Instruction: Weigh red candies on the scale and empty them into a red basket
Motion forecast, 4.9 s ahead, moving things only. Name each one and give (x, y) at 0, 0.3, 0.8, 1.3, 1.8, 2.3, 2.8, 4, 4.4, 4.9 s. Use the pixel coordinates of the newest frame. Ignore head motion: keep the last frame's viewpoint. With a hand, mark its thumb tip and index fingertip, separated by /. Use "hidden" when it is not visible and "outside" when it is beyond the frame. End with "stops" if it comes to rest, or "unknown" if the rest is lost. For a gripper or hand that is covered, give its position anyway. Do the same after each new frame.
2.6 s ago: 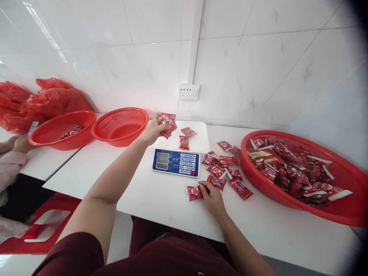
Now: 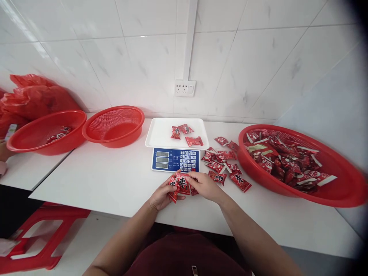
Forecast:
red candy packet: (183, 183) (186, 170) (183, 138) (183, 138) (183, 138) (183, 138) (183, 138) (183, 138) (185, 136) (179, 130)
red candy packet: (173, 189) (172, 184) (172, 184) (179, 181) (176, 173) (171, 124) (175, 135) stops
left hand: (178, 189)/(179, 170) (174, 180)/(176, 173) (174, 183)/(176, 174) (180, 184)/(181, 179) (176, 175)/(175, 169) (168, 127)/(164, 123) (175, 132)/(171, 121) (185, 146)/(183, 129) (192, 142)/(188, 128) (187, 131)/(182, 127)
right hand: (186, 177)/(184, 184) (190, 164)/(188, 168) (191, 143)/(194, 131) (192, 196)/(187, 187) (192, 194)/(189, 186) stops

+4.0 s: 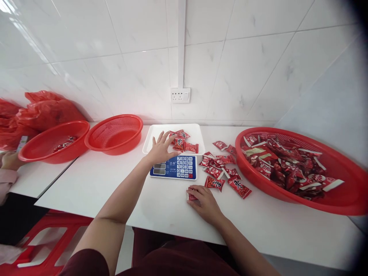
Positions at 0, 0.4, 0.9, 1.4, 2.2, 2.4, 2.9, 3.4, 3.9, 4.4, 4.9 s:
red candy packet: (173, 136) (174, 136) (175, 135) (120, 119) hidden hidden hidden hidden hidden hidden hidden
red candy packet: (182, 134) (182, 134) (182, 134) (182, 134) (183, 137) (180, 137) (176, 142) (117, 113) hidden hidden hidden
red candy packet: (191, 148) (191, 148) (191, 148) (191, 148) (189, 144) (188, 140) (181, 131) (116, 113) hidden hidden hidden
red candy packet: (179, 144) (181, 142) (175, 136) (120, 119) hidden hidden hidden hidden hidden hidden hidden
red candy packet: (159, 145) (159, 145) (159, 145) (159, 145) (166, 145) (168, 145) (171, 145) (108, 113) hidden hidden hidden
red candy packet: (192, 195) (192, 195) (192, 195) (192, 195) (192, 195) (192, 195) (192, 195) (192, 195) (192, 195) (197, 192) (182, 177)
red candy packet: (214, 183) (214, 183) (214, 183) (214, 183) (214, 183) (214, 183) (214, 183) (214, 183) (214, 183) (213, 184) (210, 177)
left hand: (179, 152)/(177, 135) (188, 147)/(184, 134) (182, 137)/(177, 134) (129, 115)/(119, 110) (186, 142)/(187, 136) (182, 138)/(182, 136) (178, 121)/(180, 131) (124, 113)/(123, 112) (145, 144)/(147, 140) (194, 194)/(201, 188) (184, 180)/(182, 173)
right hand: (190, 200)/(186, 192) (191, 201)/(187, 192) (191, 201)/(187, 192) (190, 200)/(186, 192) (187, 147)/(185, 140) (185, 145)/(185, 139) (176, 129)/(177, 125) (159, 137)/(161, 127) (214, 156)/(212, 149) (208, 187)/(206, 174) (209, 176)/(204, 173)

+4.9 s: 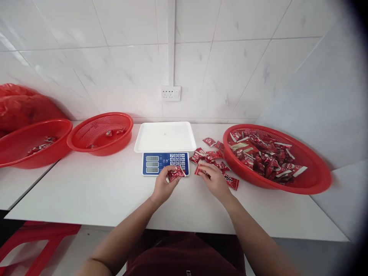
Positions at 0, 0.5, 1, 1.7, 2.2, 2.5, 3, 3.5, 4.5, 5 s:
red candy packet: (176, 173) (157, 138) (153, 143) stops
red candy packet: (202, 171) (174, 138) (175, 141) stops
red candy packet: hidden (195, 173) (195, 173) (200, 172) (174, 130) (168, 135) stops
red candy packet: hidden hidden hidden (193, 159) (193, 159) (193, 159) (197, 156) (172, 133) (163, 142) (163, 142)
red candy packet: hidden hidden hidden hidden hidden hidden hidden (201, 154) (200, 155) (189, 136)
left hand: (178, 176)/(175, 169) (157, 141)/(157, 133) (154, 140)/(154, 134) (172, 181)/(175, 180) (175, 190)/(176, 188) (176, 194)/(178, 190) (175, 191)/(178, 190) stops
right hand: (201, 170)/(196, 168) (173, 138)/(169, 138) (177, 139)/(174, 135) (199, 174)/(194, 168) (170, 131)/(170, 122) (197, 140)/(199, 130) (202, 161)/(197, 155) (174, 139)/(172, 129) (200, 159)/(202, 159) (192, 141)/(192, 136)

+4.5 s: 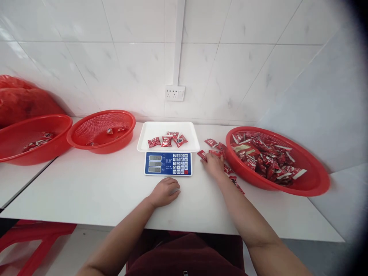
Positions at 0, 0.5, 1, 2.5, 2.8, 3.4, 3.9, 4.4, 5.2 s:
red candy packet: (154, 142) (154, 142) (154, 142) (154, 142) (154, 142) (157, 140) (156, 134) (155, 127) (106, 119)
red candy packet: (167, 141) (167, 141) (167, 141) (167, 141) (167, 141) (167, 141) (168, 138) (161, 134) (113, 126)
red candy packet: (203, 156) (194, 136) (174, 128) (185, 132) stops
left hand: (178, 192)/(181, 190) (178, 192)/(181, 190) (178, 191)/(180, 190) (180, 192)/(182, 190) (161, 156)/(162, 156) (157, 143)/(158, 137) (173, 142)/(169, 131) (163, 133)/(159, 124) (115, 123)/(109, 117)
right hand: (203, 160)/(205, 160) (196, 142)/(197, 136) (176, 133)/(176, 128) (187, 187)/(183, 187) stops

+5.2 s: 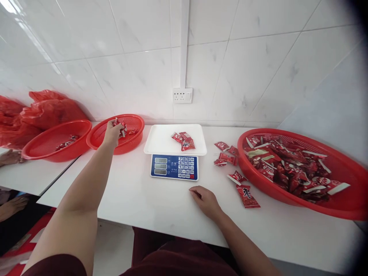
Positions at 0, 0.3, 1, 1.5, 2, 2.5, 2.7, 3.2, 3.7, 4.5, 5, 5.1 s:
red candy packet: (188, 145) (188, 145) (188, 145) (188, 145) (190, 145) (169, 128) (160, 130) (149, 129) (120, 127) hidden hidden hidden
red candy packet: (177, 137) (177, 137) (178, 138) (173, 131) (173, 131) (173, 131) (165, 132) (154, 129) (120, 127) hidden hidden hidden
red candy packet: (185, 136) (185, 136) (185, 136) (185, 136) (185, 136) (185, 136) (185, 136) (185, 136) (185, 136) (190, 133) (126, 124) hidden

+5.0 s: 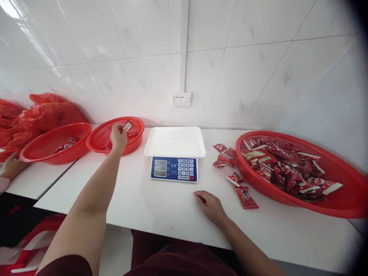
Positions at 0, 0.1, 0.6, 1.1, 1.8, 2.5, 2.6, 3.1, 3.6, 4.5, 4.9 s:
red candy packet: (225, 159) (225, 159) (223, 155) (220, 152) (190, 151) (182, 141) stops
red candy packet: (219, 164) (219, 164) (219, 159) (220, 153) (175, 164) (176, 173) (179, 177) (181, 183) (169, 136) stops
red candy packet: (235, 179) (235, 179) (235, 179) (235, 179) (235, 179) (235, 179) (235, 179) (235, 179) (235, 179) (221, 167) (191, 187)
left hand: (126, 130)/(124, 125) (125, 133)/(121, 127) (184, 197)/(192, 192) (184, 194)/(189, 191) (173, 163)/(173, 158) (180, 175)/(178, 171) (181, 178)/(180, 174) (174, 177)/(178, 178) (178, 185)/(180, 185) (183, 193)/(185, 193) (189, 185)/(193, 182)
right hand: (197, 196)/(192, 195) (199, 195)/(193, 192) (209, 158)/(216, 148) (215, 152)/(216, 147) (188, 153)/(193, 140) (180, 171)/(176, 170) (183, 175)/(178, 172) (187, 176)/(190, 186) (192, 149)/(190, 146) (220, 167)/(219, 164) (192, 184)/(188, 179)

